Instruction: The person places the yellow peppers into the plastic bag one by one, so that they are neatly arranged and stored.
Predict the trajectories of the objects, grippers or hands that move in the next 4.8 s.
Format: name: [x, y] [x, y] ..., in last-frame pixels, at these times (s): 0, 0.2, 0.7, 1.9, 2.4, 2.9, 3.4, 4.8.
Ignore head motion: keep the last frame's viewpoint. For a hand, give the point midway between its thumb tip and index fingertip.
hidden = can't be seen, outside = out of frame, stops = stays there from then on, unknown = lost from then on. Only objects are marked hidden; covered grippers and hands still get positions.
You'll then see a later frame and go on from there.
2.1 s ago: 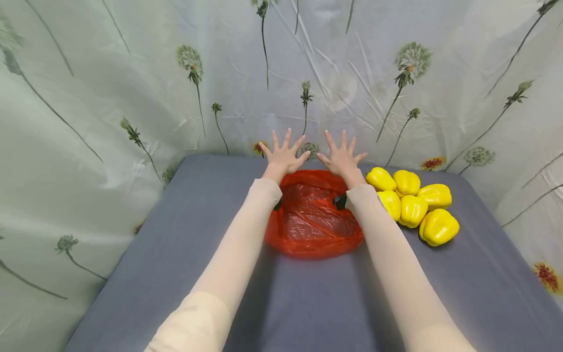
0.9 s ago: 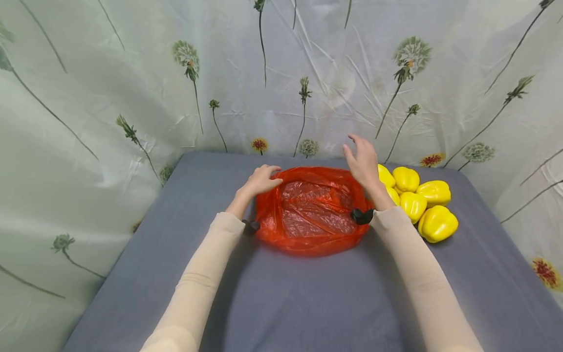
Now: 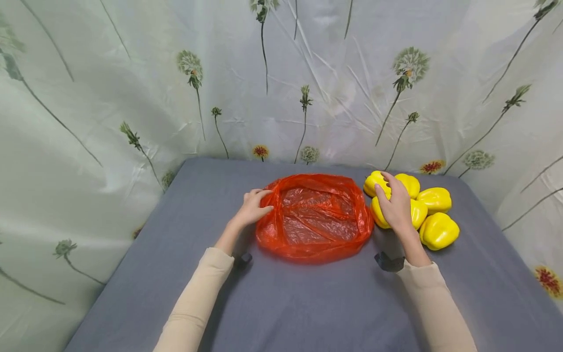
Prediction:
yellow bell pepper: [381, 212] [381, 212] [381, 212] [377, 211] [379, 214] [378, 213] [381, 204] [329, 193]
left hand: [270, 199] [269, 202] [269, 208] [266, 210] [261, 211] [264, 211] [266, 212] [271, 213]
right hand: [378, 179] [387, 185] [390, 199] [379, 214] [383, 217] [381, 215] [384, 207] [329, 194]

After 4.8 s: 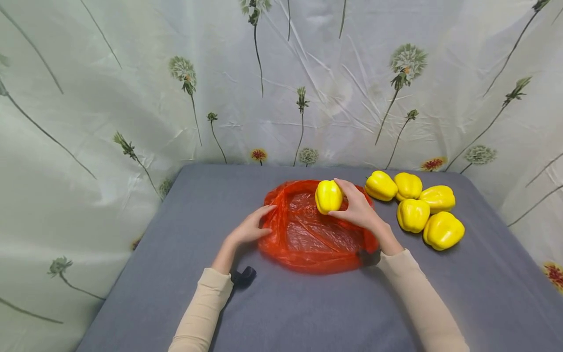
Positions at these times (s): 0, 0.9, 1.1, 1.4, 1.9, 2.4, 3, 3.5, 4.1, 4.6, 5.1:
yellow bell pepper: [329, 197] [303, 198] [300, 199] stops
right hand: [329, 197] [302, 197] [299, 197] [296, 198] [297, 197] [303, 198] [326, 198] [352, 200] [382, 201] [405, 202] [411, 210]

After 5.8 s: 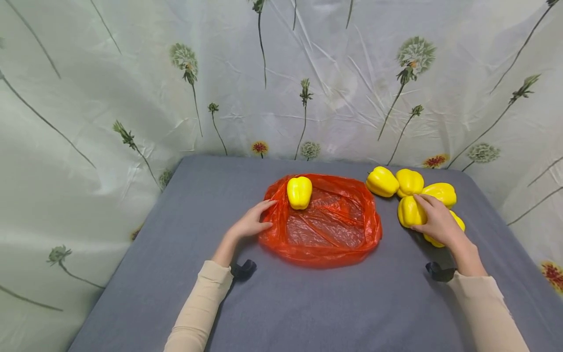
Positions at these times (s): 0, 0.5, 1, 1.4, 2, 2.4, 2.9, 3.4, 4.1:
yellow bell pepper: [412, 211] [412, 210] [407, 208] [395, 209] [375, 208] [355, 210] [333, 215] [315, 221] [301, 224]
right hand: [413, 212] [414, 211] [407, 210] [395, 213] [375, 211] [354, 212] [330, 218] [311, 224] [296, 226]

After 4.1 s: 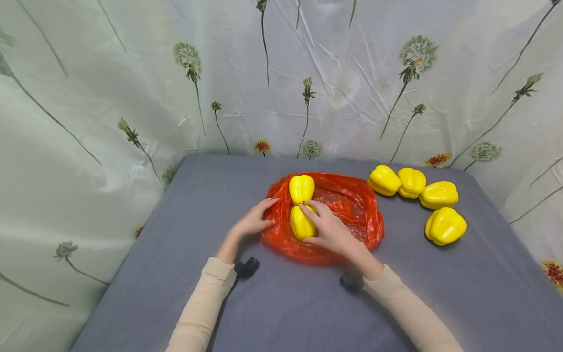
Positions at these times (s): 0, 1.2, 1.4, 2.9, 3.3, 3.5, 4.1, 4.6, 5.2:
right hand: [298, 224] [300, 222] [308, 221] [407, 194] [440, 195] [448, 198] [466, 212] [455, 215] [443, 213]

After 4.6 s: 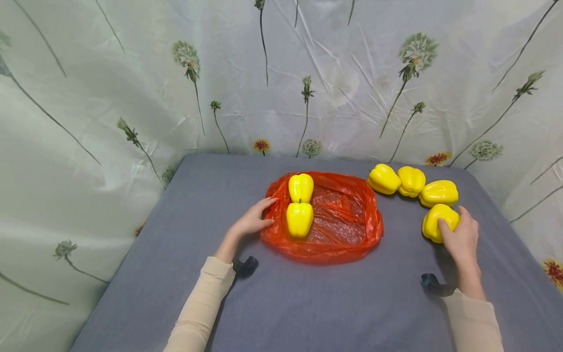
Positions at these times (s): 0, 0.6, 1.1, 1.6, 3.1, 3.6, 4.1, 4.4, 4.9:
yellow bell pepper: [441, 223] [435, 220] [430, 213] [414, 205] [354, 193] [340, 192] [330, 191] stops
right hand: [455, 215] [442, 212] [438, 206] [421, 199] [359, 187] [343, 186] [333, 186] stops

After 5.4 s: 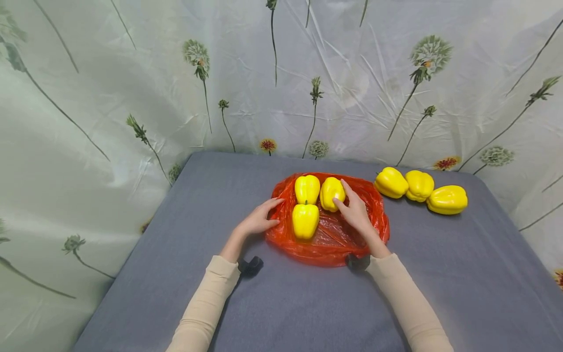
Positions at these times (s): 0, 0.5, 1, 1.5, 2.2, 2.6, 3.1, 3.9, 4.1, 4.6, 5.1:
right hand: [337, 189] [348, 188] [372, 186] [402, 186] [447, 196] [465, 200] [463, 200] [458, 196] [459, 198] [463, 202] [464, 203]

